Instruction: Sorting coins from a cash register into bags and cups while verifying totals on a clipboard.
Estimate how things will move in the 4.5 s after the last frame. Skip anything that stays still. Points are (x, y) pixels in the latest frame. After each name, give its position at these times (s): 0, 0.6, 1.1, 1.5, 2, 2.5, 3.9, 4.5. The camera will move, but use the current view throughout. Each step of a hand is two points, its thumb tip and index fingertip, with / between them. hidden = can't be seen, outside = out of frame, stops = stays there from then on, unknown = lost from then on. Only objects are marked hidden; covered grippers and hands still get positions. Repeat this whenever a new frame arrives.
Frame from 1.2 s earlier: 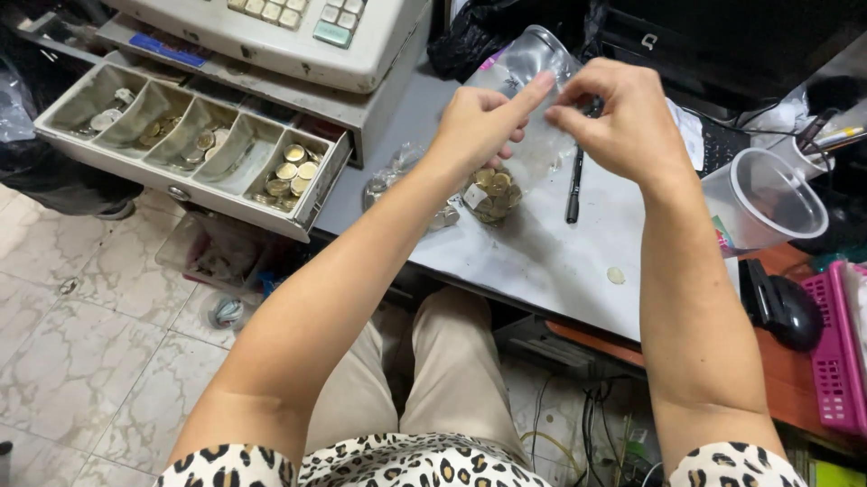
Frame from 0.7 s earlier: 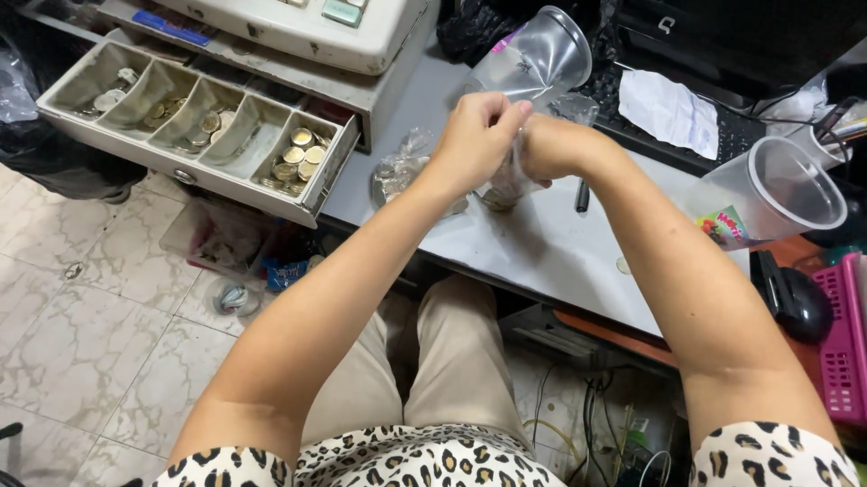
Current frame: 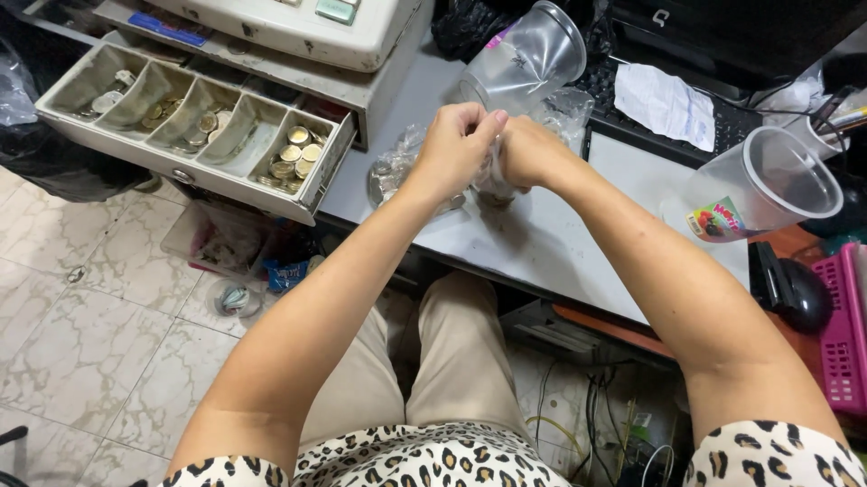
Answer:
clear plastic bag of gold coins: (496, 187) (501, 171) (510, 167) (490, 183) (508, 197) (520, 201) (499, 198) (507, 203)
left hand: (501, 117)/(497, 143) (511, 91)/(490, 126) (489, 116)/(507, 157) (487, 153)/(516, 190) (505, 221)/(501, 214) (521, 182)/(513, 190) (506, 186)/(489, 176) (511, 181)/(514, 183)
right hand: (505, 173)/(500, 173) (535, 139)/(538, 153) (547, 200)/(578, 93) (503, 233)/(497, 213) (541, 234)/(534, 223) (524, 189)/(516, 192) (509, 195)/(512, 189) (534, 149)/(541, 153)

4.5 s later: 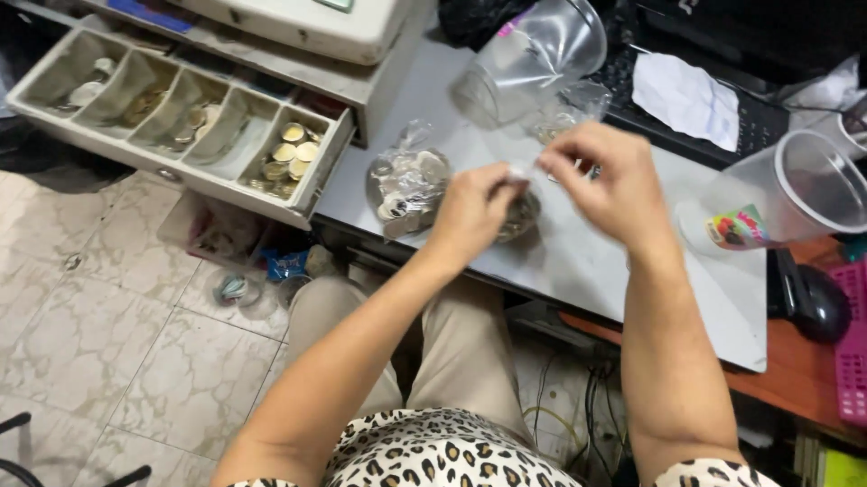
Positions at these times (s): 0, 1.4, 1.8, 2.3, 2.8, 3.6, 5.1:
black marker pen: hidden (580, 264) (548, 258) (549, 259) (555, 256) (564, 256) (572, 255)
left hand: (521, 185)/(524, 187) (521, 146)/(516, 157) (516, 140)/(520, 151) stops
right hand: (547, 153)/(555, 158) (542, 239)/(554, 233) (514, 235)/(519, 237) (515, 234)/(520, 238) (521, 229)/(526, 235) (531, 229)/(534, 235) (544, 227)/(546, 232)

